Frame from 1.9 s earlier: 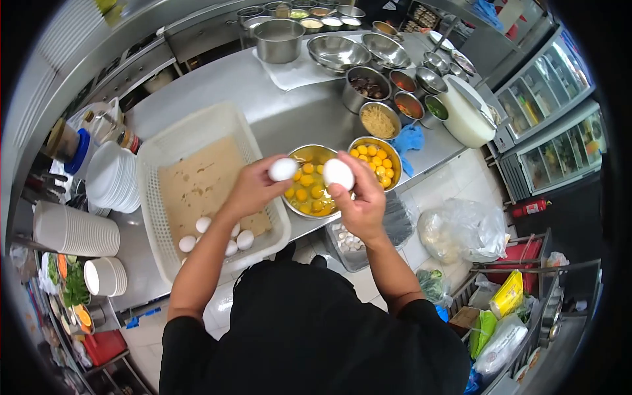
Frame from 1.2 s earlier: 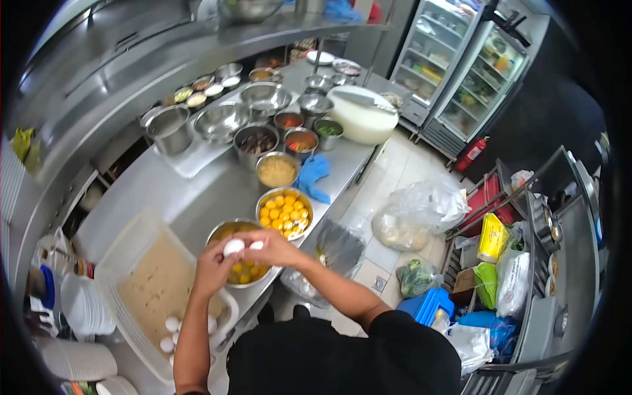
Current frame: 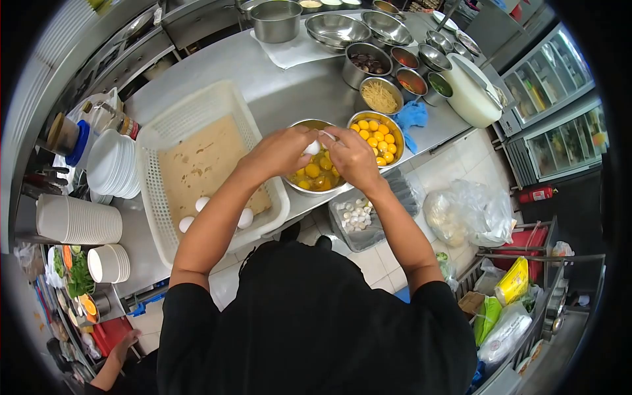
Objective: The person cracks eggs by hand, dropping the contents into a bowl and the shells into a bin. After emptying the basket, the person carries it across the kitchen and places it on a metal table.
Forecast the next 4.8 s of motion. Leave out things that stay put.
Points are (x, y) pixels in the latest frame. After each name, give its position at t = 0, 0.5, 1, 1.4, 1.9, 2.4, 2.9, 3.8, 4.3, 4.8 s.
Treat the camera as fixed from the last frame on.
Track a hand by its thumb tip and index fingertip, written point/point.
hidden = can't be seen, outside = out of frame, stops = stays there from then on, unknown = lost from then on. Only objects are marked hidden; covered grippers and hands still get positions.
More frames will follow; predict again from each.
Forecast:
white egg: (375, 186) (393, 200) (397, 179) (341, 165) (321, 148) (343, 159) (340, 156) (369, 150) (387, 146) (320, 164)
white egg: (312, 147) (391, 210) hidden hidden hidden hidden hidden hidden hidden hidden
white egg: (202, 203) (202, 203) (205, 206) (203, 170) (307, 152) (320, 150) (320, 148) (389, 196) hidden hidden
white egg: (187, 224) (187, 224) (187, 224) (187, 224) (187, 224) (187, 224) (187, 224) (187, 224) (189, 223) (206, 175)
left hand: (307, 155)/(318, 133) (366, 192)/(363, 170) (203, 214)/(211, 197) (201, 166)/(209, 156) (321, 163)/(322, 136) (324, 163)/(325, 136) (321, 155)/(323, 138) (378, 185)/(386, 167) (187, 234)/(190, 217) (194, 169)/(212, 164)
right hand: (335, 145)/(325, 133) (400, 215)/(407, 204) (411, 172)/(392, 167) (338, 168)/(335, 149) (316, 158)/(321, 131) (326, 157)/(322, 139) (322, 153)/(322, 137) (403, 207)/(408, 186) (399, 129)/(376, 128) (321, 164)/(314, 147)

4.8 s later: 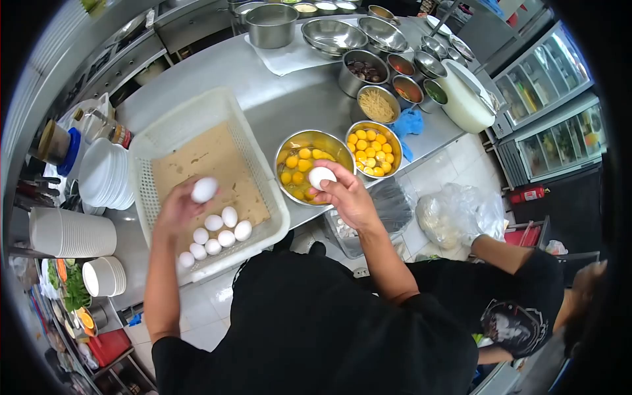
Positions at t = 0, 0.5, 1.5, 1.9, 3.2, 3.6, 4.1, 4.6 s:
white egg: (322, 179) (336, 160) (343, 166) hidden (348, 185) (324, 171) (337, 160) (343, 180)
white egg: (204, 190) (317, 165) (316, 160) (311, 151) hidden hidden hidden hidden
white egg: (213, 222) (213, 222) (213, 222) hidden (208, 217) (241, 170) (311, 166) (326, 167)
left hand: (192, 183)/(210, 177) (328, 178)/(334, 152) (309, 166)/(316, 147) (299, 159)/(322, 142) (205, 210)/(209, 206) (229, 153)/(245, 154) (323, 176)/(325, 153) (327, 177)/(326, 151)
right hand: (323, 178)/(316, 161) (330, 167)/(340, 144) (330, 165)/(327, 145) (335, 148)/(325, 136) (355, 180)/(343, 170) (318, 179)/(319, 152) (333, 165)/(337, 143) (327, 172)/(325, 153)

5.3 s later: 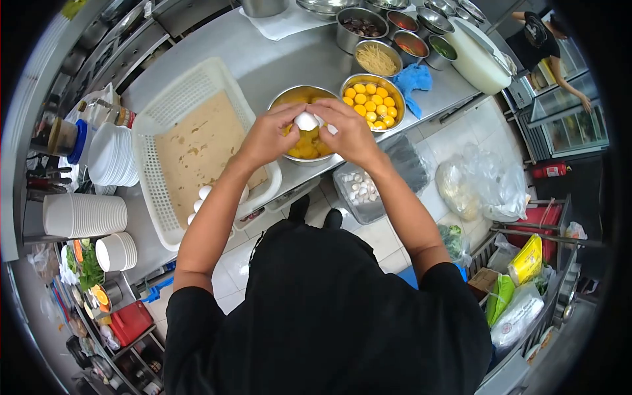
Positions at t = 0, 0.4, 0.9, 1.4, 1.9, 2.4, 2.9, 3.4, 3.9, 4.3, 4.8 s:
white egg: (332, 127) (389, 145) (398, 190) (337, 155) (322, 120) (330, 142) (328, 123) (352, 141) (373, 158) (387, 170) (312, 142)
white egg: (307, 121) (368, 134) hidden hidden hidden hidden hidden hidden hidden hidden hidden
white egg: (230, 177) (230, 177) (231, 170) (227, 137) (303, 126) (309, 120) (307, 115) (302, 102) (377, 187) hidden hidden
white egg: (205, 193) (205, 193) (205, 193) (205, 193) (205, 193) (205, 193) (205, 193) (205, 193) (205, 193) (208, 190) (220, 143)
left hand: (296, 123)/(305, 103) (355, 136)/(366, 112) (237, 176)/(226, 166) (232, 145)/(229, 130) (307, 136)/(304, 111) (307, 129)/(305, 104) (297, 127)/(301, 105) (288, 113)/(299, 92) (292, 164)/(296, 144) (213, 197)/(211, 182) (229, 150)/(231, 125)
right hand: (324, 125)/(312, 106) (370, 139)/(375, 116) (408, 179)/(396, 174) (331, 158)/(335, 133) (318, 125)/(320, 106) (310, 124)/(309, 108) (310, 123)/(307, 107) (320, 107)/(306, 93) (392, 193)/(400, 179) (400, 159)/(380, 160) (308, 147)/(307, 123)

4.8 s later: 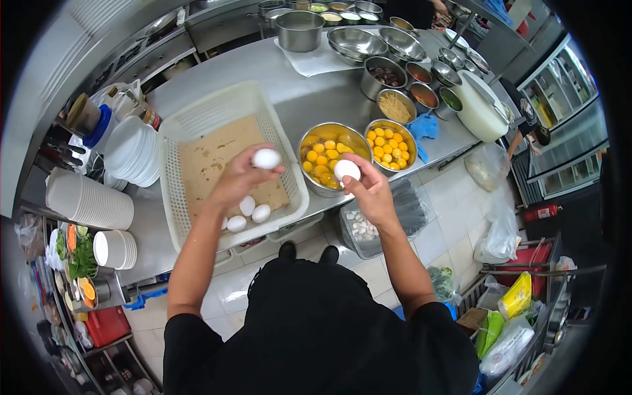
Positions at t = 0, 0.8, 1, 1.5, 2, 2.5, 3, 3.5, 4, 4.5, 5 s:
white egg: (347, 172) (360, 169) (360, 160) (359, 161) (362, 156) (368, 143) (419, 199) (407, 219) (356, 177) (357, 148) (362, 153)
white egg: (266, 159) (342, 150) (345, 147) (345, 147) (346, 144) (350, 133) (405, 186) hidden hidden hidden hidden
white egg: (247, 204) (247, 204) (247, 204) (247, 204) (247, 204) (247, 204) (247, 204) (248, 208) (264, 164) (340, 152) (342, 147)
left hand: (271, 168)/(274, 146) (339, 162)/(339, 136) (342, 159)/(341, 134) (345, 155)/(344, 140) (340, 153)/(347, 133) (331, 136)/(353, 117) (401, 198)/(415, 168) (255, 197)/(243, 186) (259, 154)/(270, 154) (348, 163)/(346, 136) (338, 153)/(340, 133)
right hand: (344, 176)/(343, 156) (352, 152)/(347, 143) (346, 152)/(344, 139) (346, 151)/(343, 139) (348, 155)/(346, 135) (363, 136)/(357, 119) (401, 192)/(412, 173) (417, 211)/(404, 209) (361, 173)/(354, 162) (356, 150)/(362, 132) (344, 152)/(342, 139)

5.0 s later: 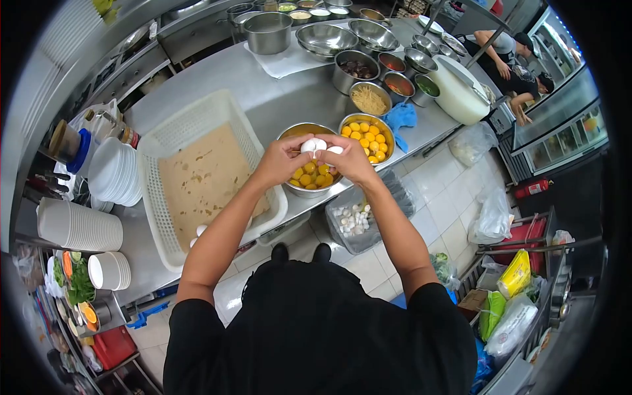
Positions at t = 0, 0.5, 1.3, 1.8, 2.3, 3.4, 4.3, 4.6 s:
white egg: (335, 151) (339, 145) (408, 198) (384, 198) (321, 173) (336, 144) (333, 152) (336, 149)
white egg: (313, 147) (316, 140) (392, 193) hidden hidden hidden hidden hidden
white egg: (201, 230) (201, 230) (201, 230) (205, 234) (215, 182) (304, 151) (315, 146) (316, 145)
left hand: (311, 153)/(312, 133) (309, 149)/(320, 129) (390, 196)/(403, 172) (201, 244)/(215, 228) (207, 170)/(220, 172) (312, 163)/(311, 140) (313, 151)/(313, 138) (317, 150)/(318, 135)
right hand: (317, 152)/(313, 138) (325, 145)/(321, 128) (394, 192)/(401, 179) (392, 188)/(377, 188) (321, 172)/(318, 159) (338, 139)/(330, 133) (318, 152)/(317, 136) (319, 150)/(316, 135)

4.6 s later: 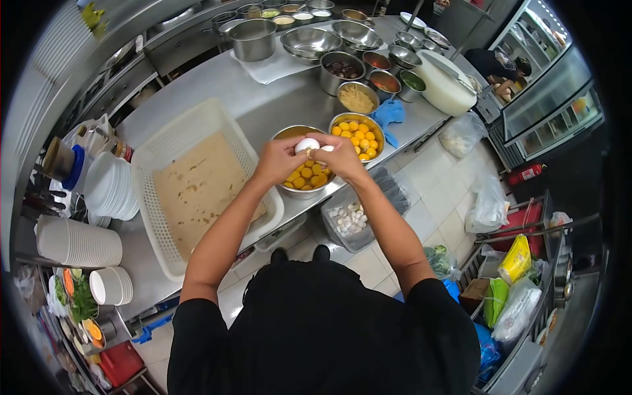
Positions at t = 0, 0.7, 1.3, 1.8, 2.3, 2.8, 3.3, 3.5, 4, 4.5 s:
white egg: (327, 149) (327, 145) (328, 134) (366, 168) (390, 192) (370, 185) (332, 152) (316, 151) (327, 163) (325, 149)
white egg: (307, 146) (309, 142) (309, 122) (389, 211) hidden hidden hidden hidden hidden hidden
white egg: (197, 253) (197, 253) (197, 253) (197, 253) (199, 251) (189, 221) (295, 156) (303, 157) (304, 151) (305, 146)
left hand: (308, 151)/(308, 137) (301, 146)/(309, 133) (292, 122)/(304, 101) (375, 191)/(383, 160) (198, 260)/(203, 245) (189, 220)/(197, 213) (303, 168)/(303, 145) (318, 164)/(319, 137) (307, 160)/(301, 140) (303, 152)/(302, 138)
right hand: (310, 151)/(306, 137) (315, 147)/(307, 130) (319, 127)/(308, 111) (382, 206)/(386, 189) (400, 182)/(385, 183) (371, 182)/(369, 170) (328, 158)/(334, 131) (313, 157)/(318, 133) (312, 153)/(307, 144) (308, 151)/(306, 137)

